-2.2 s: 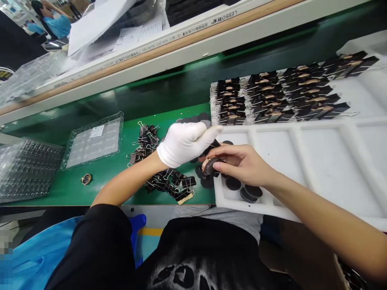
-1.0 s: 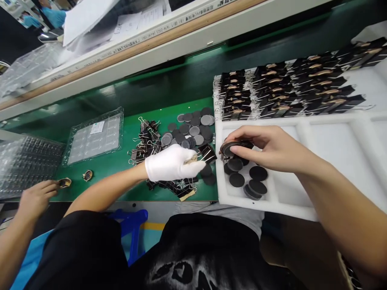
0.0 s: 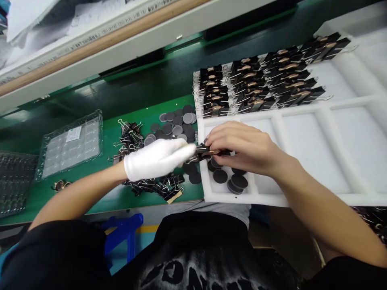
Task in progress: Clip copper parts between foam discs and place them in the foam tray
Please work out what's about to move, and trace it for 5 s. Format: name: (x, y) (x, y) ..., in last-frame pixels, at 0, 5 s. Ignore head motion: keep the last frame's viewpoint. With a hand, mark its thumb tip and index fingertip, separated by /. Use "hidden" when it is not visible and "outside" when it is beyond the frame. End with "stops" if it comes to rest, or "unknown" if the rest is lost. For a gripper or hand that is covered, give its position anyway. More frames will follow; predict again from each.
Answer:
copper ring part: (62, 186) (88, 183)
left hand: (197, 152)/(183, 165) (114, 178)/(99, 172)

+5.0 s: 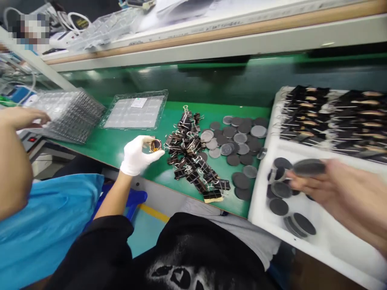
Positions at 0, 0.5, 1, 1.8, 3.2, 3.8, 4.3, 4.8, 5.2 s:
copper ring part: (155, 146) (255, 154) (266, 166) (275, 154) (273, 167) (273, 180) (299, 165) (303, 163) (302, 167)
dark foam discs: hidden (272, 163) (267, 174) (276, 154) (274, 171) (276, 183) (300, 167) (302, 164) (302, 168)
black binder clip: hidden hidden hidden hidden (277, 149) (258, 170) (269, 158) (277, 163) (277, 167)
left hand: (163, 151)/(153, 141) (272, 170)/(243, 146) (270, 177)/(250, 158) (209, 127)/(202, 124) (273, 147)/(252, 148) (262, 184)/(226, 165) (257, 165)/(227, 157) (265, 171)/(232, 163) (267, 175)/(234, 167)

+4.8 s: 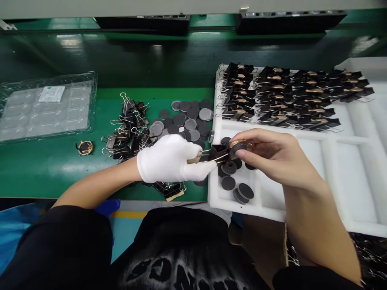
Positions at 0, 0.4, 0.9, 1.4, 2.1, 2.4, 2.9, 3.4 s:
copper ring part: (239, 148) (239, 152) (245, 151) (277, 125) (231, 164) (229, 159) (220, 141) (189, 141)
dark foam discs: (239, 150) (239, 153) (245, 152) (283, 127) (231, 164) (229, 160) (217, 145) (186, 145)
black binder clip: (220, 153) (221, 156) (226, 154) (272, 138) (224, 173) (218, 170) hidden hidden
black binder clip: hidden hidden hidden hidden (181, 127) (230, 132) (240, 116) (201, 118)
left hand: (211, 164)/(181, 163) (214, 166)/(184, 166) (202, 159)/(178, 160) (151, 145)/(136, 143) (173, 138)/(167, 142) (222, 143)/(208, 150) unknown
right hand: (233, 151)/(230, 145) (233, 156)/(228, 148) (238, 153)/(238, 141) (289, 117)/(269, 129) (225, 163)/(213, 158) (224, 163)/(217, 167) (209, 143)/(198, 145) (178, 142)/(165, 141)

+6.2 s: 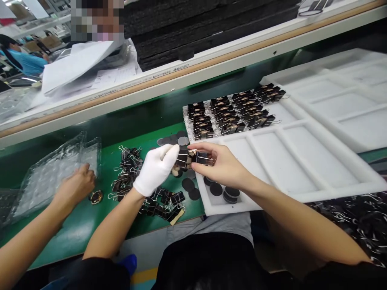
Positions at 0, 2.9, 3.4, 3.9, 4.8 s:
copper ring part: (96, 197) (96, 197) (105, 199) (92, 181) (156, 140)
dark foam discs: hidden hidden hidden (215, 158) (159, 144)
left hand: (179, 145)/(176, 163) (158, 203)/(144, 184) (112, 200)/(107, 195) (89, 177)/(94, 173) (155, 134)/(166, 131)

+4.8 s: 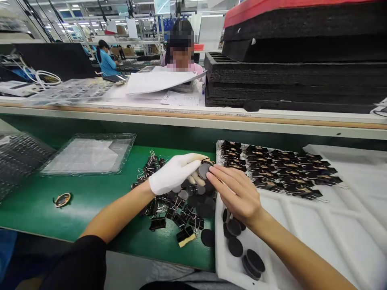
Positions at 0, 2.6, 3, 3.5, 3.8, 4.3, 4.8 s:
copper ring part: (204, 167) (217, 193) (222, 183) (226, 187) (226, 188) (235, 169) (240, 172)
dark foam discs: (204, 171) (222, 190) (227, 179) (231, 185) (230, 187) (240, 165) (241, 172)
black binder clip: hidden (211, 181) (213, 179) (220, 190) (221, 191) (236, 155) (246, 161)
left hand: (205, 160)/(209, 159) (215, 193)/(190, 191) (207, 188)/(189, 186) (214, 201)/(197, 201) (216, 203)/(199, 203) (200, 220)/(185, 209) (188, 188)/(179, 193)
right hand: (216, 183)/(205, 177) (219, 196)/(218, 183) (222, 181)/(223, 177) (229, 190)/(224, 187) (226, 189)/(223, 188) (236, 167)/(236, 159) (239, 172)/(237, 164)

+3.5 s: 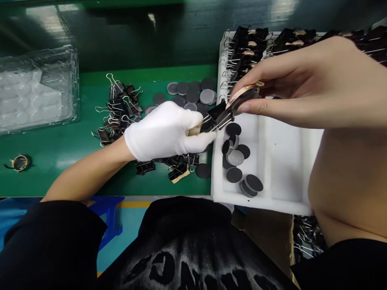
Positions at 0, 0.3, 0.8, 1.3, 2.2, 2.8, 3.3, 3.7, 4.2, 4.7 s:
copper ring part: (243, 96) (238, 101) (279, 30) (281, 47) (286, 115) (232, 93) (231, 111) (230, 111) (233, 104) (238, 106)
dark foam discs: (244, 100) (240, 105) (287, 33) (286, 50) (294, 120) (237, 97) (236, 115) (231, 116) (234, 109) (239, 111)
black binder clip: (220, 116) (220, 118) outside outside (317, 63) (254, 68) (255, 82) (247, 90) (248, 88) (250, 93)
black binder clip: hidden hidden hidden (182, 122) (196, 83) (206, 93) (206, 79) (211, 89) (212, 85) (213, 90)
left hand: (209, 134)/(184, 138) (212, 137)/(187, 140) (190, 159)/(170, 150) (169, 122)/(155, 132) (159, 50)/(159, 96) (182, 85)/(151, 118) (183, 73)/(173, 117) (205, 105)/(162, 118) (214, 103)/(174, 123) (208, 113)/(173, 128)
right hand: (240, 109)/(229, 107) (233, 111)/(226, 110) (277, 37)/(273, 20) (289, 45)/(274, 37) unknown

